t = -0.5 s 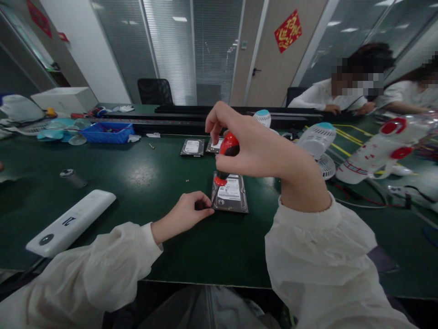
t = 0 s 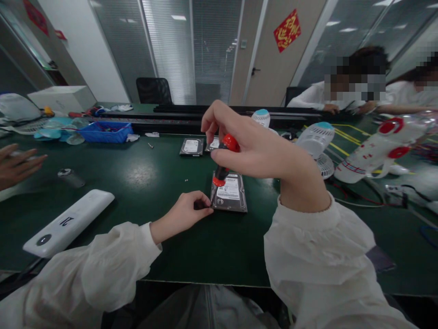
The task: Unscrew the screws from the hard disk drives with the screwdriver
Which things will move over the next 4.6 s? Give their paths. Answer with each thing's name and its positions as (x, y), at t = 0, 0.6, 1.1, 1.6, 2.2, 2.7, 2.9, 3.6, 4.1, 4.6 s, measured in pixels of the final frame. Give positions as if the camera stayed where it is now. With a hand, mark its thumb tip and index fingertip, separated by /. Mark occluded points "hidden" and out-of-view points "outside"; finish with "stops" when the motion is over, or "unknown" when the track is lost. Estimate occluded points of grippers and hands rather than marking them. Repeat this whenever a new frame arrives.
right hand: (209, 153)/(205, 135) (204, 153)/(206, 142) (208, 157)/(202, 145) (214, 160)/(204, 143) (204, 158)/(202, 151) (205, 153)/(200, 149) (215, 157)/(202, 137) (211, 155)/(203, 148) (205, 153)/(205, 143) (207, 149)/(217, 142)

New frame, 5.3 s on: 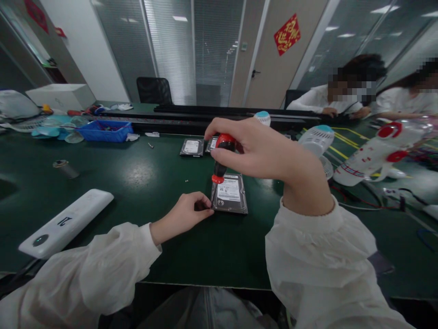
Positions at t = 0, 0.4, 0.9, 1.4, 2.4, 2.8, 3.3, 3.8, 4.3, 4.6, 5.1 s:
right hand: (212, 152)/(211, 148) (213, 150)/(209, 147) (210, 151)/(210, 143) (215, 151)/(214, 131) (214, 158)/(214, 135) (221, 155)/(216, 136) (208, 156)/(212, 141) (212, 159)/(217, 141) (212, 152)/(223, 141) (214, 152)/(217, 142) (212, 142)/(220, 136)

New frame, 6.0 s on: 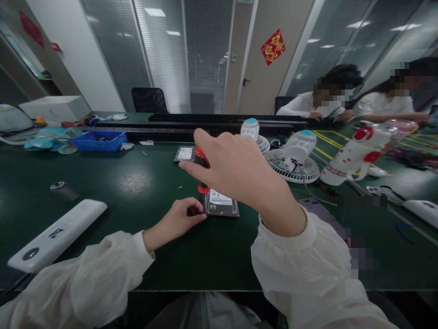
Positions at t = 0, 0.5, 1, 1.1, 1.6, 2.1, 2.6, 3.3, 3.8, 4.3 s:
red and black screwdriver: (203, 177) (205, 179) (208, 176) (208, 176) (208, 177) (209, 178) (210, 176) (312, 120) (311, 123) (310, 126)
right hand: (188, 160)/(199, 152) (195, 163)/(208, 160) (196, 158)/(205, 155) (200, 162)/(203, 155) (197, 162)/(203, 152) (194, 161)/(205, 153) (197, 161)/(204, 153) (337, 69)/(335, 48) unknown

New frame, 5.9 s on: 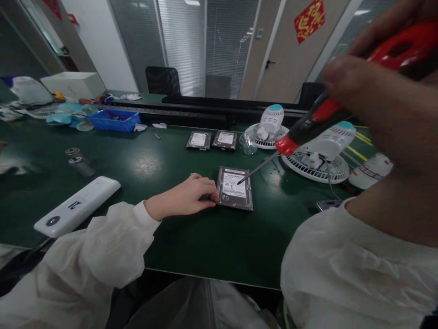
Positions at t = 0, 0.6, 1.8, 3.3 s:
red and black screwdriver: (311, 125) (269, 150) (292, 150) (238, 162)
right hand: (331, 70)/(331, 59) (262, 124)/(282, 121) (284, 115)/(308, 113) (233, 142)/(243, 136)

